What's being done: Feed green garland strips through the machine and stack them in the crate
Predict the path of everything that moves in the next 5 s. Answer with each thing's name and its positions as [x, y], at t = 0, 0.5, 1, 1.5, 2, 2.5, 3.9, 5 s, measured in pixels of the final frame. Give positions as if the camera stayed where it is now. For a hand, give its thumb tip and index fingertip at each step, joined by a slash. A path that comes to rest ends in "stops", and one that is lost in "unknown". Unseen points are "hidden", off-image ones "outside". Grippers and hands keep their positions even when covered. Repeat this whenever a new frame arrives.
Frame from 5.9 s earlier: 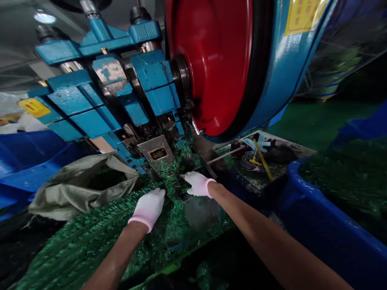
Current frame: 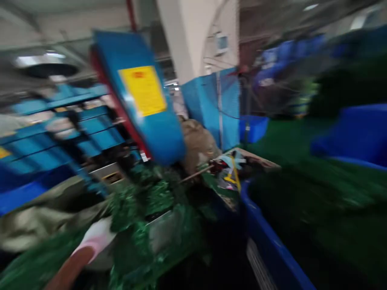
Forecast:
green garland strip bundle: hidden [93, 236] [86, 237] [93, 228] [80, 228] [70, 236] [102, 229] [118, 219]

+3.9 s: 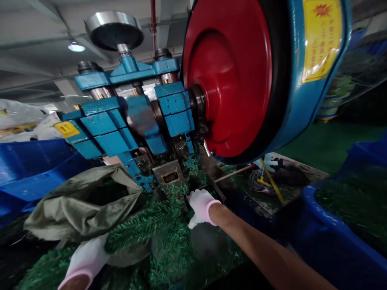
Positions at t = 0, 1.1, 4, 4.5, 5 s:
green garland strip bundle: [144, 225] [163, 217] hidden hidden hidden
green garland strip bundle: hidden hidden hidden [122, 228] [130, 228]
left hand: [108, 247]/[109, 240] [140, 229]/[147, 219] unknown
right hand: [190, 229]/[192, 204] [203, 241]/[192, 217] unknown

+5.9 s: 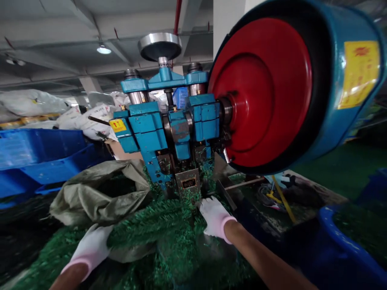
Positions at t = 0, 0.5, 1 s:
green garland strip bundle: [151, 222] [164, 218] [169, 214]
left hand: [109, 241]/[116, 234] [140, 229]/[148, 211] [137, 226]/[142, 213]
right hand: [205, 234]/[198, 207] [206, 234]/[193, 199] [210, 252]/[198, 214]

